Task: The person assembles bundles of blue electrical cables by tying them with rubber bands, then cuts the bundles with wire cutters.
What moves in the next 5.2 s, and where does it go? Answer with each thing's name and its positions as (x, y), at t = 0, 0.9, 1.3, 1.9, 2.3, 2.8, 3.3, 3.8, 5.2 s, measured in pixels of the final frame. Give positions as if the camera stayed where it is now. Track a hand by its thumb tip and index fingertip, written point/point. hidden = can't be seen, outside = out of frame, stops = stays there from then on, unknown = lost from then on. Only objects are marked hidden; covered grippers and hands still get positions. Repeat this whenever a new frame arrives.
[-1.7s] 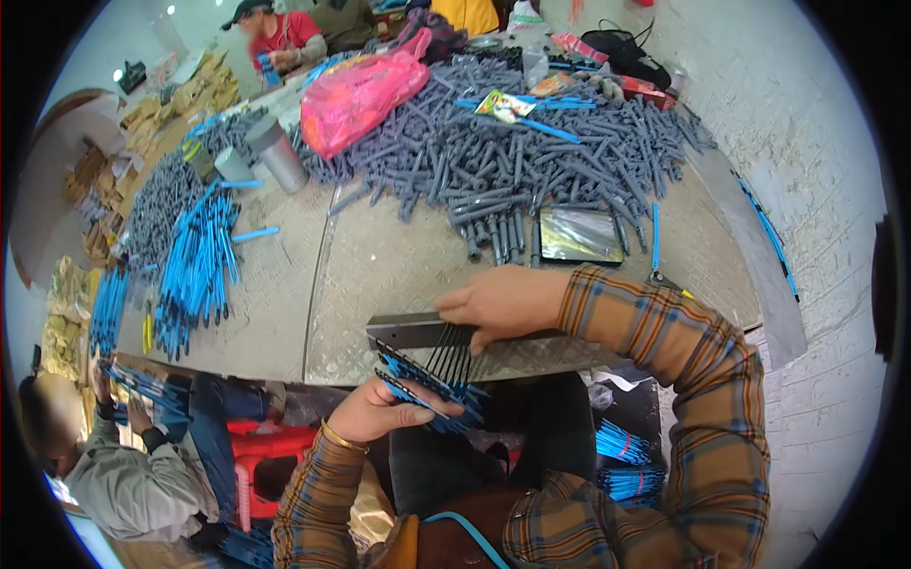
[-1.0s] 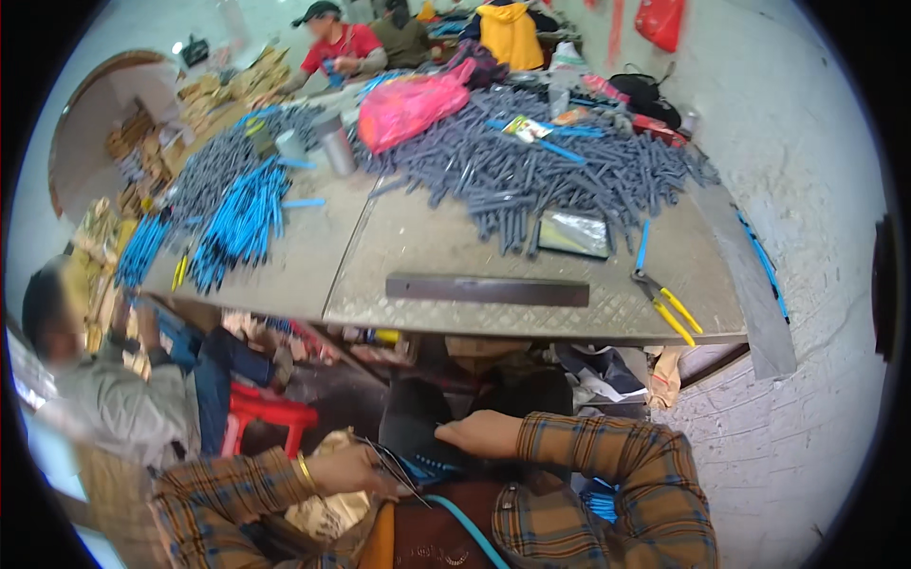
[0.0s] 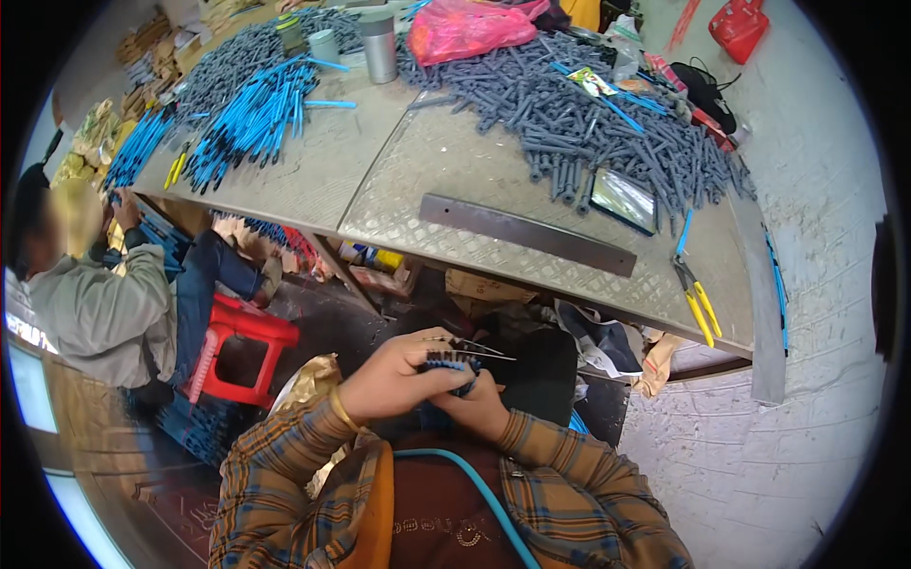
bundle of blue ribs with black tips threaded on wire: (447, 378) (450, 347) (454, 340) (462, 355) (469, 358) (459, 362) (442, 350) stops
gray plastic notched tube: hidden hidden hidden hidden (448, 94) (436, 128) (400, 281) (401, 289) (413, 289)
left hand: (461, 380)/(466, 376) (421, 296)/(425, 296) (434, 287)/(436, 283) (438, 129)/(438, 128) (455, 103)/(452, 94) (433, 117)/(436, 112) (394, 263)/(405, 259) (408, 274)/(411, 267) (412, 312)/(420, 277)
right hand: (426, 393)/(430, 376) (432, 344)/(428, 343) (438, 340)/(433, 346) (447, 351)/(439, 354) (456, 349)/(447, 348) (444, 358)/(440, 352) (427, 343)/(424, 343) (417, 349)/(414, 346) (429, 334)/(415, 350)

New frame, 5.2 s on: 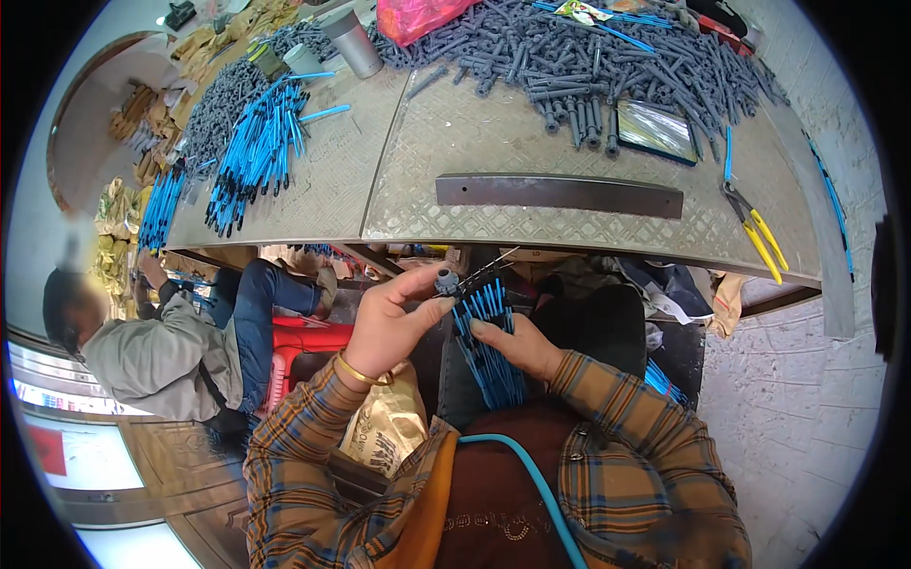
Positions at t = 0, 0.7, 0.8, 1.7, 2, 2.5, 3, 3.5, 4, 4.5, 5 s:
bundle of blue ribs with black tips threaded on wire: (488, 341) (483, 344) (485, 346) (495, 349) (498, 351) (506, 348) (530, 352) (530, 336) (543, 341) (540, 340) (544, 352)
gray plastic notched tube: (447, 283) (450, 294) (452, 297) (468, 281) (468, 294) (474, 281) (497, 288) (499, 277) (509, 278) stops
left hand: (451, 307)/(452, 269) (447, 315)/(460, 279) (451, 320)/(462, 286) (471, 304)/(481, 277) (468, 319)/(484, 286) (482, 310)/(496, 279) (502, 314)/(513, 295) (508, 305)/(521, 280) (515, 290)/(519, 263) (534, 291)/(532, 283) (533, 294)/(531, 285)
right hand: (476, 323)/(468, 340) (478, 324)/(462, 344) (479, 328)/(463, 346) (492, 331)/(497, 309) (496, 334)/(477, 331) (508, 338)/(510, 320) (524, 334)/(505, 333) (538, 331)/(534, 314) (544, 326)/(535, 328) (538, 335)/(542, 330) (534, 350)/(555, 325)

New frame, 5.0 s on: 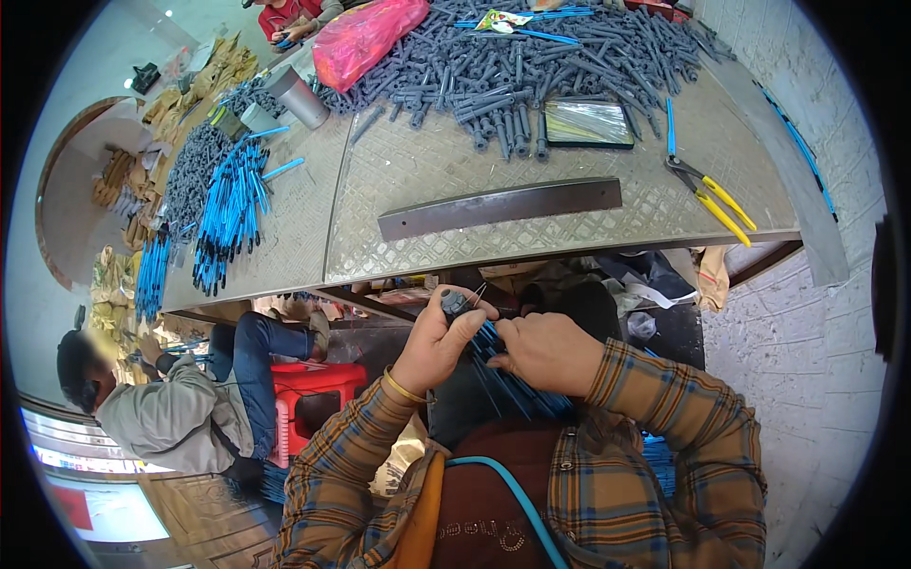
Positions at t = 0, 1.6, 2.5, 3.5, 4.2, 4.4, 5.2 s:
bundle of blue ribs with black tips threaded on wire: (503, 363) (474, 367) (435, 399) (447, 369) (448, 390) (447, 392) (455, 396)
gray plastic notched tube: (454, 303) (406, 330) (420, 343) (399, 335) (445, 339) (446, 343) (451, 360)
yellow-handled wire cutters: (707, 193) (707, 193) (707, 193) (692, 187) (538, 336) (529, 338) (547, 360)
left hand: (478, 310)/(478, 301) (436, 322)/(436, 324) (449, 345)/(430, 337) (438, 338)/(426, 337) (475, 350)/(459, 339) (474, 354)/(458, 341) (480, 388)/(464, 356)
right hand: (494, 363)/(513, 335) (492, 354)/(485, 333) (448, 352)/(436, 312) (682, 205)/(692, 188) (573, 364)/(569, 345) (565, 375)/(551, 353) (577, 389)/(585, 384)

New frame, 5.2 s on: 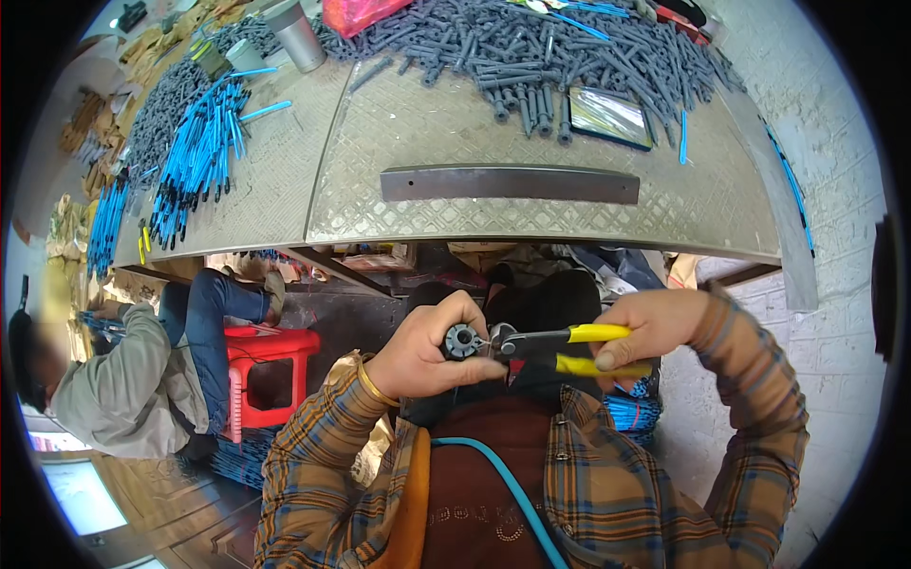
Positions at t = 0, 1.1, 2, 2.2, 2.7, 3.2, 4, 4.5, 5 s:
bundle of blue ribs with black tips threaded on wire: (464, 381) (453, 381) (461, 379) (462, 373) (459, 382) (465, 379) (464, 373) (452, 358) (443, 366)
gray plastic notched tube: (461, 341) (446, 334) (460, 328) (449, 319) (454, 332) (463, 331) (454, 324) (420, 303) (412, 313)
yellow-handled wire cutters: (565, 349) (536, 384) (528, 384) (526, 366) (527, 386) (549, 359) (547, 347) (516, 314) (518, 345)
left hand: (491, 373)/(477, 338) (473, 384)/(481, 329) (488, 377)/(491, 331) (487, 361)/(488, 317) (482, 386)/(491, 329) (501, 378)/(510, 328) (493, 356)/(496, 328) (467, 334)/(466, 292) (450, 346)/(455, 309)
right hand: (595, 380)/(593, 375) (573, 412)/(525, 410) (557, 408)/(520, 395) (553, 400)/(530, 359) (556, 395)/(553, 417) (586, 369)/(582, 391) (564, 373)/(562, 368) (540, 352)/(544, 331) (546, 377)/(535, 369)

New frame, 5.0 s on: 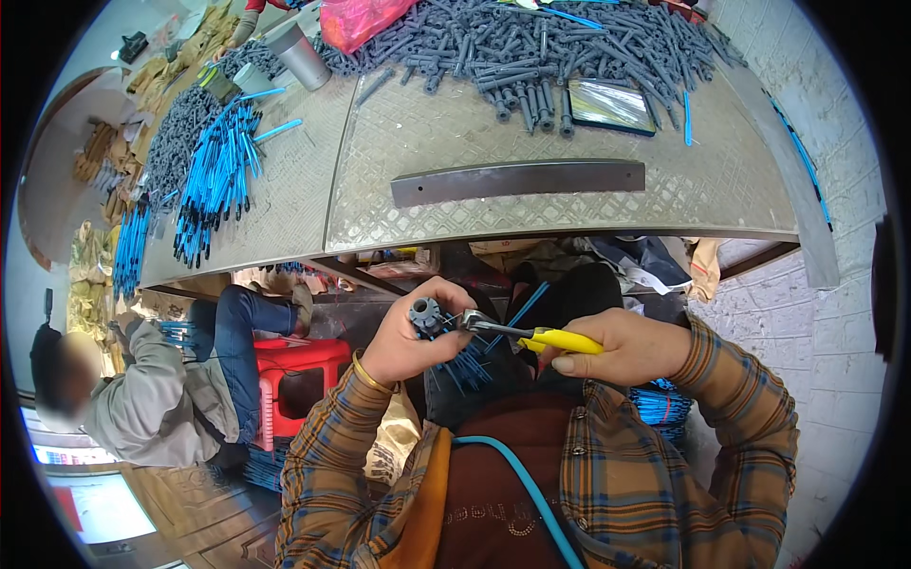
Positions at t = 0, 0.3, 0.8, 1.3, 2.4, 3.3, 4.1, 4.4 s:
bundle of blue ribs with black tips threaded on wire: (458, 363) (463, 362) (465, 371) (447, 380) (467, 380) (461, 373) (470, 364) (471, 361)
gray plastic notched tube: (426, 313) (428, 312) (440, 322) (454, 313) (516, 300) (496, 297) (467, 306) (468, 300)
yellow-handled wire cutters: (530, 337) (528, 338) (532, 341) (536, 340) (600, 330) (575, 344) (545, 359) (551, 332)
left hand: (465, 343)/(468, 306) (468, 342)/(473, 305) (475, 354)/(482, 321) (491, 338)/(492, 305) (532, 336)/(533, 301) (513, 339)/(515, 300) (499, 362)/(504, 320) (498, 350)/(502, 306)
right hand: (560, 368)/(550, 361) (557, 369)/(543, 358) (552, 369)/(545, 360) (554, 367)/(549, 371) (606, 357)/(585, 344) (594, 384)/(565, 346) (574, 395)/(549, 369) (574, 386)/(550, 353)

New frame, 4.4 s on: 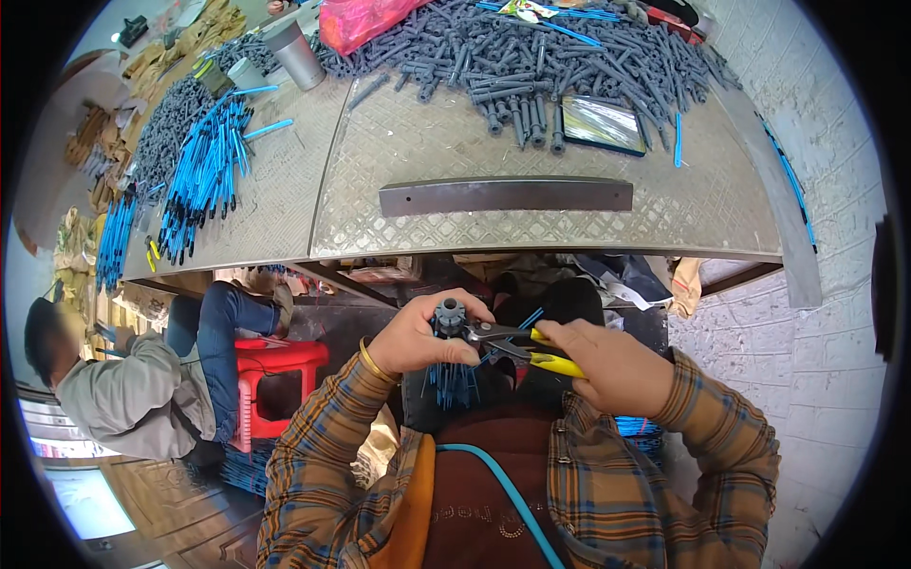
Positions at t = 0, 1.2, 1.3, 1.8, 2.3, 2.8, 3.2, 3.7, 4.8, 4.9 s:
bundle of blue ribs with black tips threaded on wire: (451, 374) (449, 383) (449, 382) (455, 382) (462, 381) (449, 367) (466, 364) (369, 351) (452, 384) (453, 403)
gray plastic notched tube: (450, 314) (451, 329) (451, 330) (455, 327) (456, 324) (417, 302) (447, 299) (290, 290) hidden hidden
yellow-handled wire cutters: (531, 347) (531, 366) (529, 368) (531, 369) (542, 354) (514, 343) (538, 328) (681, 231) (714, 214) (714, 214)
left hand: (479, 365)/(483, 321) (483, 370)/(492, 342) (483, 369)/(493, 341) (485, 370)/(495, 341) (486, 361)/(488, 336) (454, 344)/(474, 297) (481, 340)/(492, 300) (317, 313)/(331, 262) (383, 305)/(410, 305) (377, 313)/(399, 312)
right hand: (553, 401)/(530, 368) (554, 379)/(551, 390) (550, 384)/(545, 392) (538, 391)/(538, 393) (555, 381)/(559, 367) (529, 375)/(545, 352) (546, 365)/(557, 348) (676, 262)/(691, 246) (460, 408)/(430, 361) (475, 415)/(443, 371)

